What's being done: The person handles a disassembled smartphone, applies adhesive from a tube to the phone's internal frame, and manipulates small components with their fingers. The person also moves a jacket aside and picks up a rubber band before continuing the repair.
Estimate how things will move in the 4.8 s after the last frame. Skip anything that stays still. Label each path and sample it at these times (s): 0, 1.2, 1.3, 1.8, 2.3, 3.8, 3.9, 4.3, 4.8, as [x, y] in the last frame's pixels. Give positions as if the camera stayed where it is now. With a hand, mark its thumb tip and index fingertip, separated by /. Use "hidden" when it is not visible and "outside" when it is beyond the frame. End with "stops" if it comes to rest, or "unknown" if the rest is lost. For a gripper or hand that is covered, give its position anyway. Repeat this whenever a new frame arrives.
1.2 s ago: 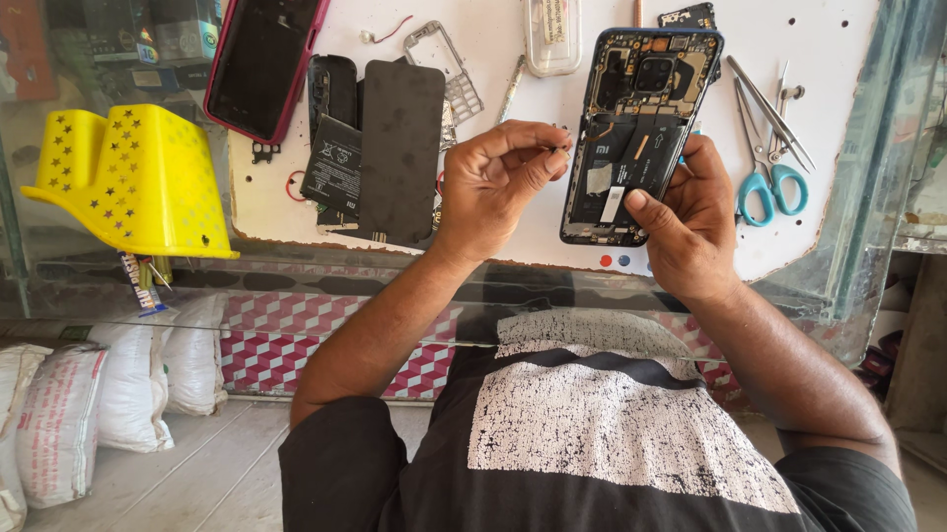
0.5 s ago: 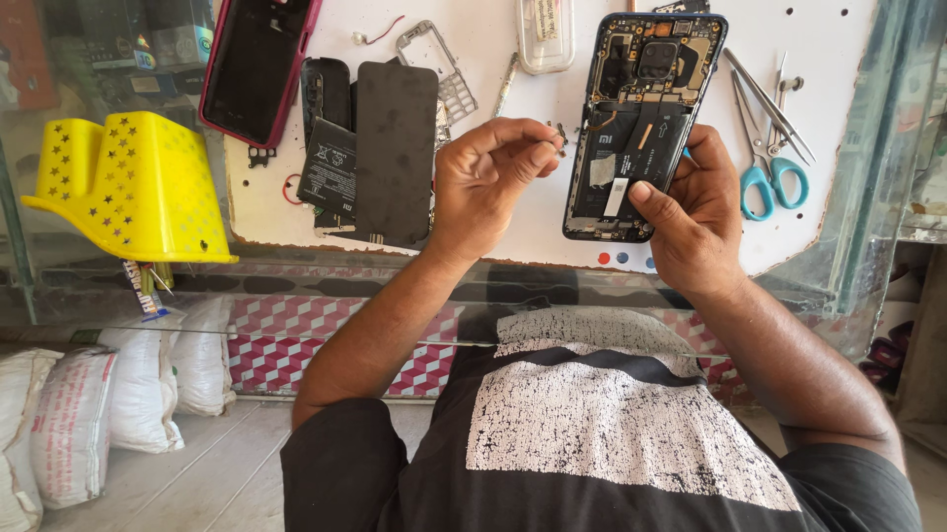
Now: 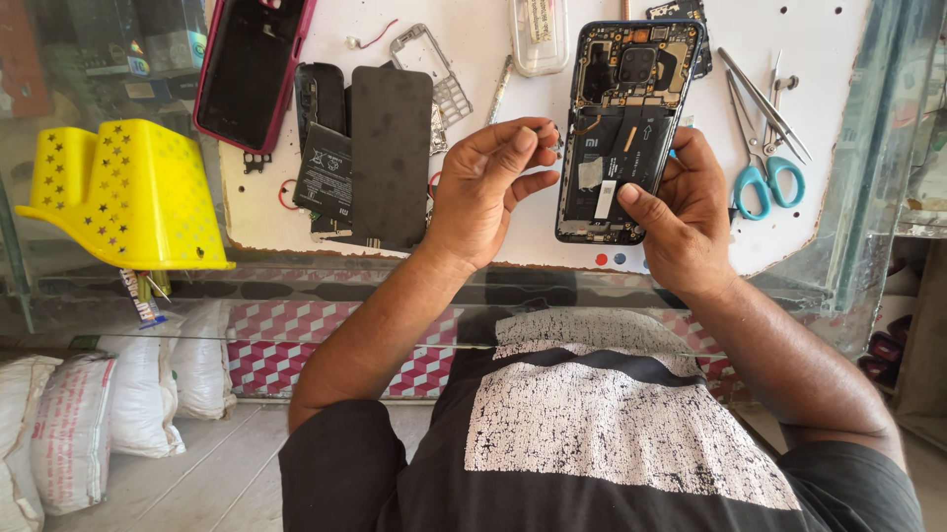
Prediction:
opened smartphone with exposed battery and board: [629, 133] [617, 140] [617, 140] [627, 133] [654, 122] [574, 245] [578, 236] [556, 228] [542, 214]
tiny phone component: hidden [556, 145] [555, 145] [555, 147] [532, 178] [433, 94] [433, 90] [460, 103] [509, 130]
left hand: [523, 141]/[545, 129] [549, 155]/[547, 138] [549, 157]/[548, 139] [551, 164]/[548, 148] [530, 187]/[525, 184] [424, 108]/[434, 103] [425, 102]/[436, 99] [449, 116]/[457, 113] [503, 142]/[499, 137]
right hand: [629, 185]/[643, 139] [613, 196]/[636, 150] [613, 196]/[635, 150] [622, 188]/[643, 144] [648, 176]/[672, 136] [620, 254]/[582, 192] [594, 268]/[581, 181] [578, 276]/[566, 180] [573, 255]/[540, 188]

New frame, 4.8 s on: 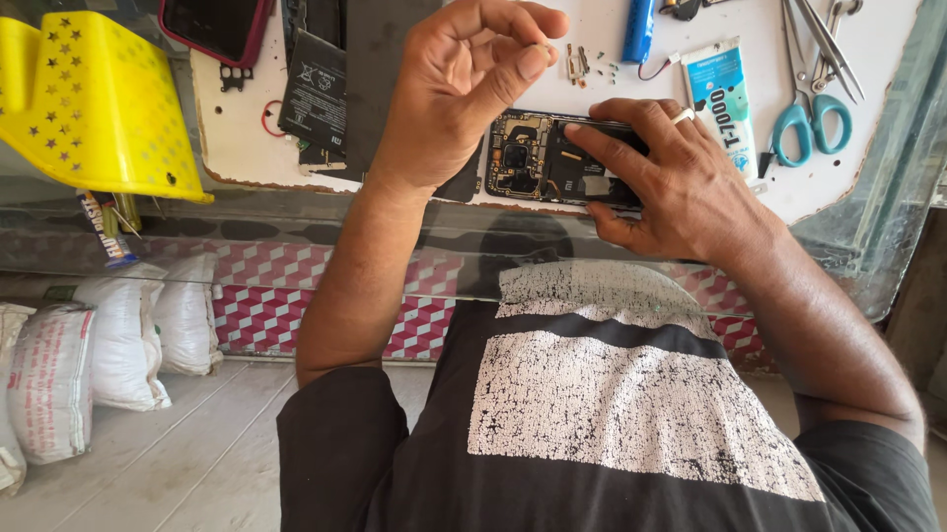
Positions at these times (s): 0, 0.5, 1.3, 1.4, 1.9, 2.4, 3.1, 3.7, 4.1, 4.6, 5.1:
opened smartphone with exposed battery and board: [571, 160] [588, 168] [588, 168] [588, 168] [563, 166] [587, 144] [609, 129] stops
tiny phone component: [549, 49] [598, 115] [621, 110] [619, 111] [644, 149] [646, 195] [627, 183] [623, 185] [604, 176] [592, 170] hidden
left hand: [541, 64]/[536, 59] [587, 116]/[591, 99] [604, 133]/[614, 116] [604, 133]/[615, 116] [552, 184]/[565, 136] [519, 208]/[559, 154] [546, 165]/[573, 154] [554, 172]/[574, 161] stops
right hand: [602, 207]/[573, 128] [608, 163]/[616, 118] [626, 122]/[628, 109] [626, 123]/[628, 112] [660, 149]/[664, 146] [652, 200]/[659, 200] [637, 183]/[643, 183] [634, 184]/[642, 184] [618, 175]/[620, 176] [610, 177]/[604, 170] [606, 182]/[601, 166]

